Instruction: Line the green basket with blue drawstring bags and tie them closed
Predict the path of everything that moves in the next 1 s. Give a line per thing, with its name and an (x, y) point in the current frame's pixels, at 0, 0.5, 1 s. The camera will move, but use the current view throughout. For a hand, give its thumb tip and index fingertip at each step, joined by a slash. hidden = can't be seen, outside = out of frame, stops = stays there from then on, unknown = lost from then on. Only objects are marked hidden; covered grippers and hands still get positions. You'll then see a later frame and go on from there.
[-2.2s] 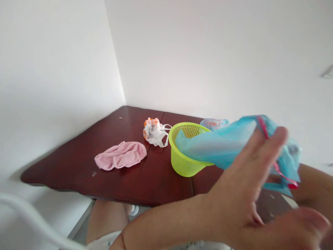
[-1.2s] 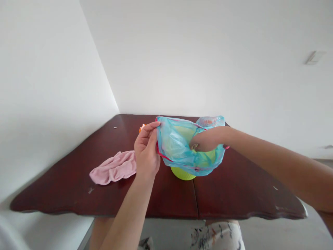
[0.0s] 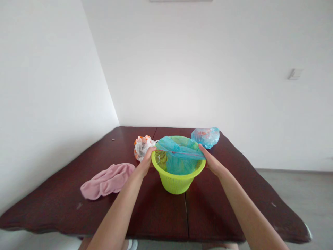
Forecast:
left hand: (157, 146)/(162, 149) (169, 168)/(172, 149) (167, 170)/(160, 170)
right hand: (198, 143)/(189, 152) (203, 171)/(199, 167) (206, 172)/(201, 169)

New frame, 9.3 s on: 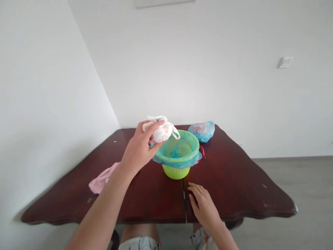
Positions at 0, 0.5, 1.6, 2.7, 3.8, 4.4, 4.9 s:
blue drawstring bag: (180, 149) (180, 149) (180, 149) (176, 145) (177, 145) (174, 140) (178, 135)
white and orange plastic bag: (161, 131) (177, 150) (177, 150) (177, 150) hidden hidden hidden
left hand: (161, 141)/(161, 122) (175, 148)/(177, 142) (154, 162)/(149, 156) (154, 142)/(157, 144) (155, 128)/(155, 133) (155, 106)/(146, 105) (129, 93)/(146, 102)
right hand: (191, 194)/(186, 191) (191, 195)/(187, 193) (198, 175)/(200, 168) (194, 149)/(193, 151) (196, 135)/(198, 138) (190, 109)/(189, 105) (199, 107)/(207, 95)

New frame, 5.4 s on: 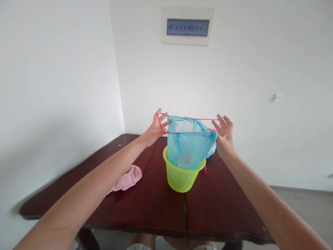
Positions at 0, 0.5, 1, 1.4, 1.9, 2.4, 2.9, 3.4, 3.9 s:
blue drawstring bag: (189, 144) (184, 147) (188, 147) (186, 150) (187, 154) (184, 152) (188, 156) (191, 153) (184, 153)
left hand: (167, 131)/(164, 107) (166, 120)/(165, 108) (185, 87)/(185, 99) (205, 122)/(200, 108) (205, 114)/(200, 133) (189, 112)/(195, 122) (202, 132)/(219, 120) (186, 138)/(189, 153) (182, 145)/(170, 151)
right hand: (211, 129)/(222, 115) (201, 132)/(205, 121) (189, 111)/(197, 113) (191, 115)/(200, 116) (195, 117)/(200, 127) (188, 144)/(195, 155) (195, 124)/(187, 129) (202, 122)/(199, 132) (201, 127)/(196, 137)

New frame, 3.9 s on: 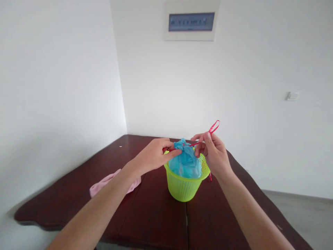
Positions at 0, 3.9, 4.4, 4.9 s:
blue drawstring bag: (185, 160) hidden (165, 152) (161, 154)
pink cloth: (110, 183) (110, 183) (110, 183) (121, 192)

